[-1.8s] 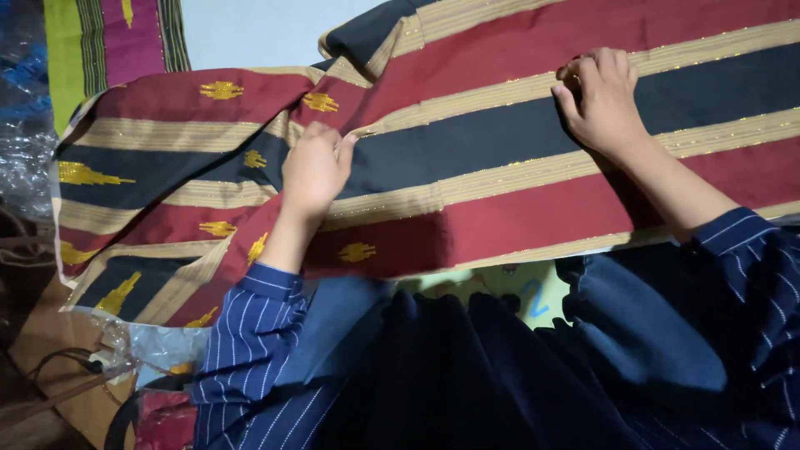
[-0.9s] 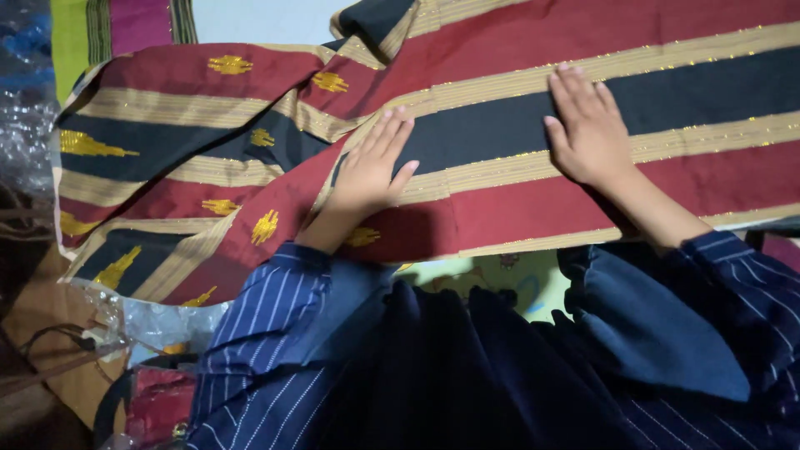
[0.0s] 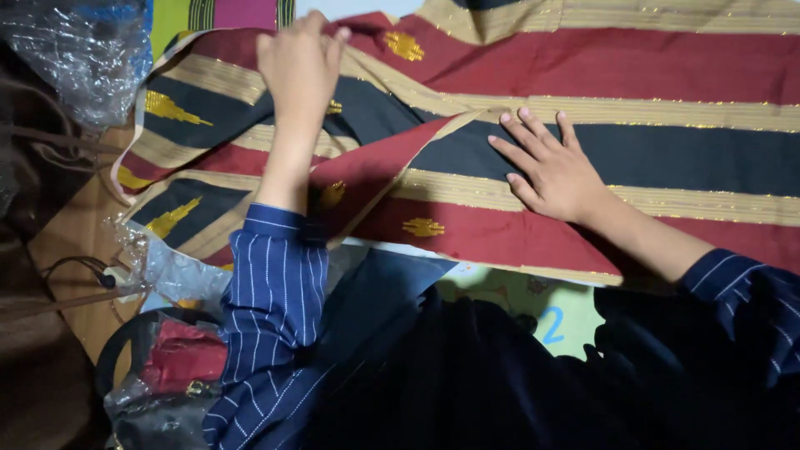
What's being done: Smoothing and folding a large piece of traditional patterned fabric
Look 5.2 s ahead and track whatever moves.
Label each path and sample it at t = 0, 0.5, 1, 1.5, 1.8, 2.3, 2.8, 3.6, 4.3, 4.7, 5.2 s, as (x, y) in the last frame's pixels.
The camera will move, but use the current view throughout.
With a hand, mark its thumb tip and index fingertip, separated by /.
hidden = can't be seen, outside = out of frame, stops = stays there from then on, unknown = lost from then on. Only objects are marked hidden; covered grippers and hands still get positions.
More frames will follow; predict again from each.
red, black and tan striped fabric with gold motifs: (475, 138) (465, 144) (459, 135) (446, 133) (446, 132) (450, 136) (442, 140) (420, 137) (420, 138) (416, 137) (410, 140)
left hand: (339, 31)/(323, 26) (293, 113)/(297, 88) (294, 56)/(252, 6) (344, 166)/(322, 179) (341, 144)/(332, 147) (346, 170)/(346, 151) (320, 188)/(278, 169) (191, 123)/(139, 105) (101, 101)/(140, 110) (105, 126)/(97, 122) (103, 141)/(97, 132)
right hand: (512, 177)/(498, 137) (519, 183)/(499, 144) (518, 179)/(501, 143) (468, 130)/(460, 109) (452, 131)/(461, 119) (448, 132)/(455, 104) (460, 139)/(449, 123) (368, 192)/(344, 168) (368, 189)/(357, 171) (375, 195)/(356, 164) (385, 196)/(365, 172)

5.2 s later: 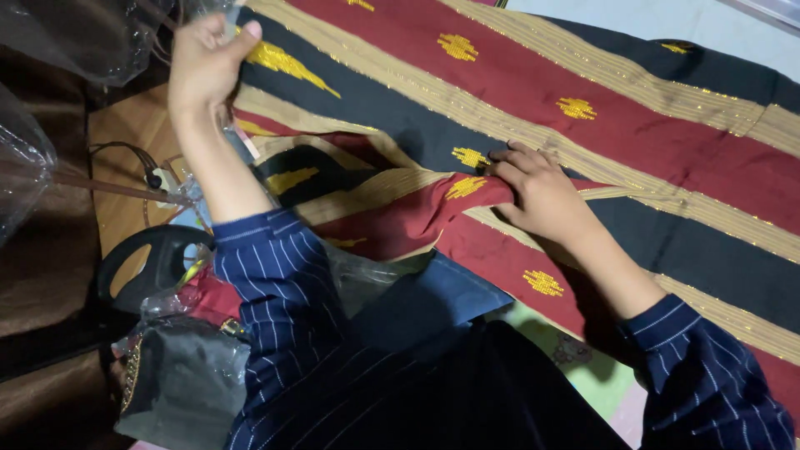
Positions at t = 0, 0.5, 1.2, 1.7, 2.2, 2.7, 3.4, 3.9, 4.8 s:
red, black and tan striped fabric with gold motifs: (562, 162) (554, 157) (547, 161) (546, 163) (540, 164) (544, 158) (543, 161) (547, 159) (556, 154)
left hand: (256, 29)/(252, 16) (447, 212)/(428, 173) (263, 180)/(251, 172) (272, 146)/(212, 108) (284, 185)/(267, 137) (209, 93)/(203, 98) (229, 119)/(211, 93) (246, 47)/(237, 18) (402, 76)/(403, 56)
right hand: (499, 203)/(490, 171) (472, 188)/(482, 151) (490, 191)/(479, 169) (397, 188)/(375, 163) (412, 193)/(389, 173) (420, 115)/(435, 82) (469, 108)/(482, 109) (484, 106)/(489, 104) (506, 111)/(525, 88)

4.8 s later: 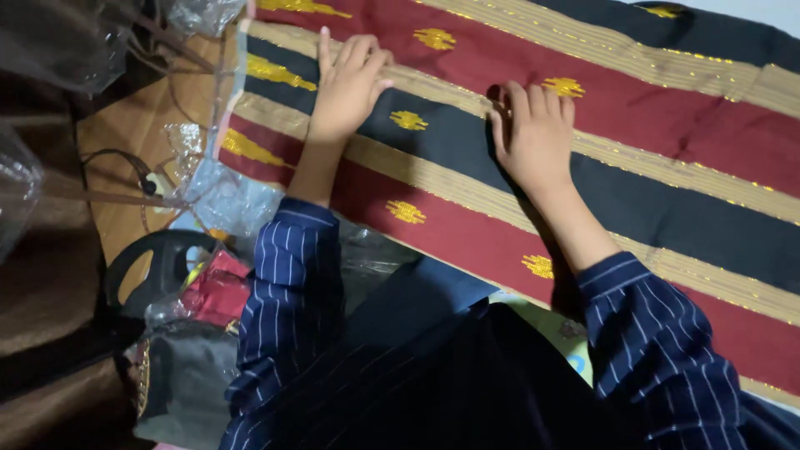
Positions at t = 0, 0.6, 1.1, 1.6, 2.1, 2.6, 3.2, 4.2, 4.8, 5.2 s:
red, black and tan striped fabric with gold motifs: (550, 144) (536, 142) (583, 158) stops
left hand: (388, 82)/(387, 63) (443, 123)/(448, 113) (399, 126)/(387, 85) (380, 122)/(384, 87) (318, 105)/(315, 72) (303, 96)/(295, 63) (337, 140)/(331, 109) (407, 186)/(414, 152) (504, 163)/(518, 128) (514, 130)/(524, 104)
right hand: (494, 106)/(511, 82) (501, 146)/(509, 103) (483, 156)/(497, 107) (380, 142)/(390, 95) (379, 144)/(387, 97) (329, 133)/(340, 90) (354, 151)/(357, 103) (500, 216)/(508, 178) (545, 172)/(560, 133) (603, 149)/(616, 135)

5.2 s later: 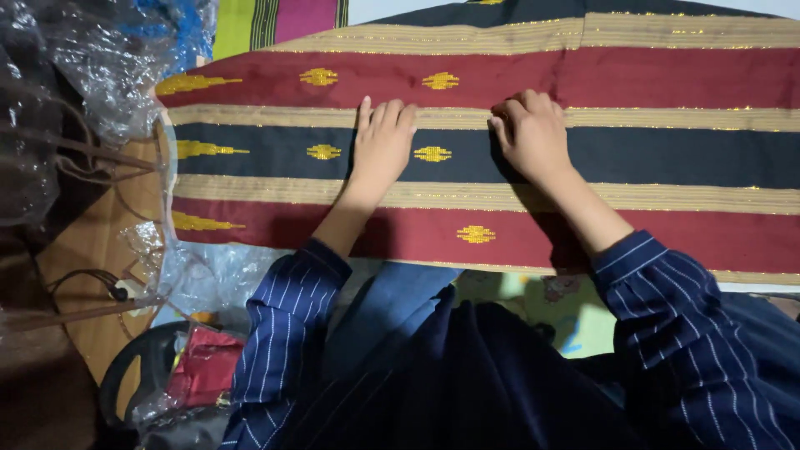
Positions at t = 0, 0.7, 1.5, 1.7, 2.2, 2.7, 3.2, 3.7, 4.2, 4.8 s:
left hand: (413, 130)/(413, 106) (453, 165)/(466, 134) (549, 194)/(567, 144) (555, 202)/(562, 152) (563, 201)/(574, 151) (605, 240)/(633, 193) (678, 231)/(714, 193) (721, 231)/(749, 200) (768, 239)/outside (786, 267)/outside
right hand: (493, 125)/(500, 111) (496, 164)/(489, 122) (580, 179)/(588, 137) (582, 188)/(591, 147) (705, 187)/(733, 149) (687, 229)/(711, 190) (710, 225)/(737, 189) outside outside outside

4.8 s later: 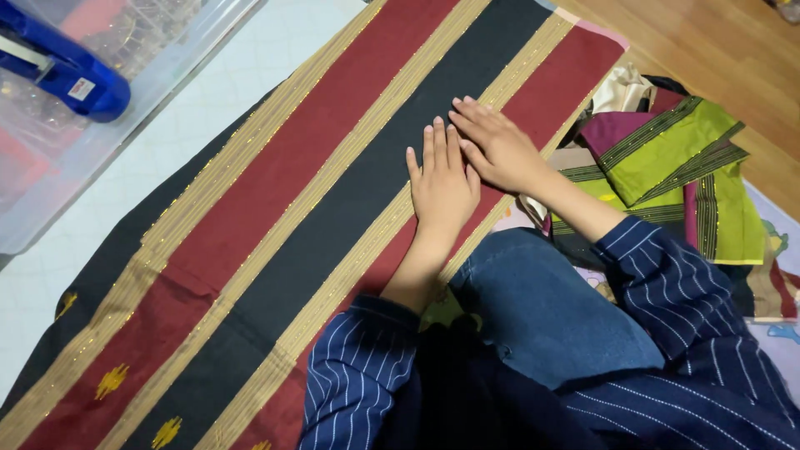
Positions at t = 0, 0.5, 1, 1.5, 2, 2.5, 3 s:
left hand: (470, 170)/(452, 128) (469, 167)/(449, 127) (465, 171)/(448, 136) (466, 194)/(437, 157) (469, 240)/(465, 214) (450, 213)/(445, 187) (419, 202)/(390, 168)
right hand: (464, 145)/(452, 115) (519, 82)/(512, 52) (466, 140)/(455, 111) (541, 76)/(545, 45) (478, 152)/(461, 133) (470, 134)/(460, 112) (450, 155)/(435, 129)

